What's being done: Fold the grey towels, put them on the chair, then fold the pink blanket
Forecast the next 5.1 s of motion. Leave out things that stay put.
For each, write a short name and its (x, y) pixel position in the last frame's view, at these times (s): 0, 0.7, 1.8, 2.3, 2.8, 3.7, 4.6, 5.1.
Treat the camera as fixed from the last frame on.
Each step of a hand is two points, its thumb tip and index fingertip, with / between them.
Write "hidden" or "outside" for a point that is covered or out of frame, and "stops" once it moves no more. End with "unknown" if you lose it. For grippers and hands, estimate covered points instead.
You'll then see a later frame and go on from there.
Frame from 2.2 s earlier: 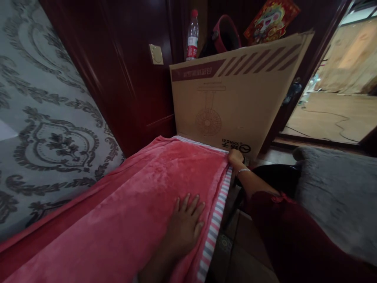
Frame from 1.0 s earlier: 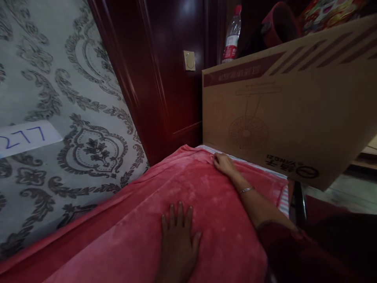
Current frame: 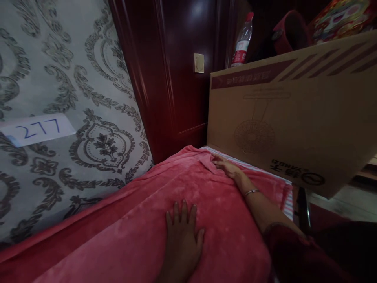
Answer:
pink blanket: (156, 220) (153, 228) (158, 215) (162, 208) (157, 218) (133, 254) outside outside
left hand: (198, 228)/(194, 206) (199, 230)/(196, 207) (195, 224)/(193, 205) (196, 222)/(193, 203) (198, 222)/(193, 203) outside/(262, 264) outside/(219, 264) outside
right hand: (213, 163)/(208, 154) (214, 146)/(209, 142) (233, 160)/(233, 161) (243, 165)/(246, 166) (253, 169)/(253, 169) (258, 182)/(257, 178) (250, 208)/(249, 194) (252, 210)/(251, 196)

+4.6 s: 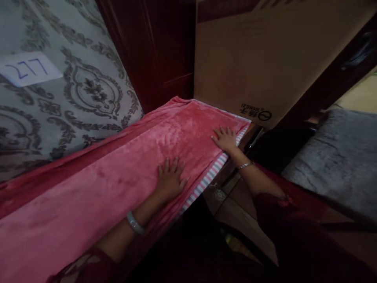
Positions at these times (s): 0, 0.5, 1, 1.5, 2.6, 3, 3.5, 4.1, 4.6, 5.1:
pink blanket: (112, 181) (100, 202) (96, 222) (96, 225) (91, 225) (76, 240) (75, 234) (94, 226) (99, 227) (94, 237)
left hand: (186, 176)/(184, 160) (157, 222)/(159, 203) (128, 261)/(135, 239) (132, 262)/(138, 247) outside outside unknown
right hand: (211, 136)/(214, 129) (212, 137)/(215, 131) (177, 179)/(172, 170) (166, 224)/(155, 225) (124, 259)/(104, 257) outside outside (10, 268)/(1, 251) (15, 263)/(20, 240) (30, 221)/(32, 221)

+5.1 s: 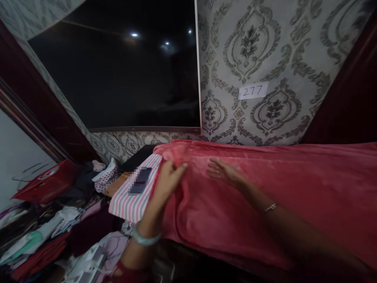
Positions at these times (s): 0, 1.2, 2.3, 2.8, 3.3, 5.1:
pink blanket: (259, 200) (292, 202) (285, 206) (284, 208) (273, 202) (292, 202)
left hand: (186, 168)/(185, 168) (263, 243)/(271, 240) (273, 253)/(289, 249) (214, 156)/(215, 154) (203, 150)/(201, 153) unknown
right hand: (218, 158)/(208, 158) (262, 195)/(260, 176) (251, 162)/(256, 154) (253, 159)/(257, 155) (248, 157)/(248, 155) (277, 206)/(276, 201)

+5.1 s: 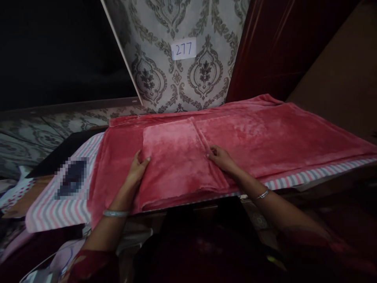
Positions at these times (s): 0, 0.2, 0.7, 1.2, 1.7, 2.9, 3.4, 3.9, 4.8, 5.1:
pink blanket: (215, 149) (216, 149) (218, 150) (213, 147) (213, 149) (209, 154) (208, 154) (208, 158) (208, 154) (205, 156)
right hand: (207, 156)/(207, 153) (207, 164)/(207, 152) (212, 175)/(211, 151) (215, 163)/(208, 147) (192, 162)/(194, 147) (185, 130)/(188, 121) (182, 129)/(187, 123) (184, 129)/(186, 121) (180, 140)/(180, 133) (152, 139)/(150, 133)

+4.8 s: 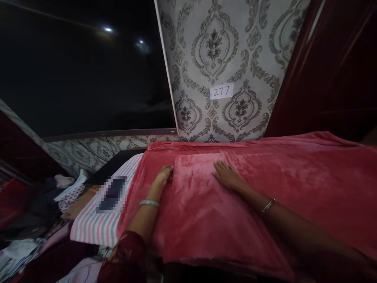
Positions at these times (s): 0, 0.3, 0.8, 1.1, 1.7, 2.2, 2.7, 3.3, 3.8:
pink blanket: (247, 197) (243, 197) (245, 202) (253, 202) (255, 197) (260, 197) (264, 197) (260, 196) (246, 191)
left hand: (175, 164)/(177, 167) (178, 161)/(177, 157) (178, 164)/(175, 155) (177, 162)/(175, 157) (178, 181)/(175, 169) (178, 199)/(171, 184) (178, 201)/(171, 185) (206, 175)/(206, 165) (234, 162)/(226, 153)
right hand: (213, 172)/(212, 164) (185, 167)/(183, 159) (213, 163)/(217, 156) (217, 164)/(220, 155) (220, 189)/(222, 173) (193, 210)/(193, 189) (249, 233)/(245, 206) (228, 226)/(225, 201) (232, 232)/(226, 203)

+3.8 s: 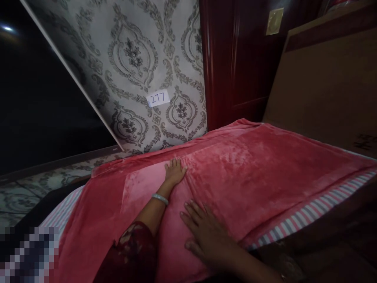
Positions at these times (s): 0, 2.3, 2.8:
pink blanket: (197, 193) hidden (196, 166)
left hand: (185, 167)/(178, 159) (263, 198)/(270, 186) (263, 199)/(269, 187)

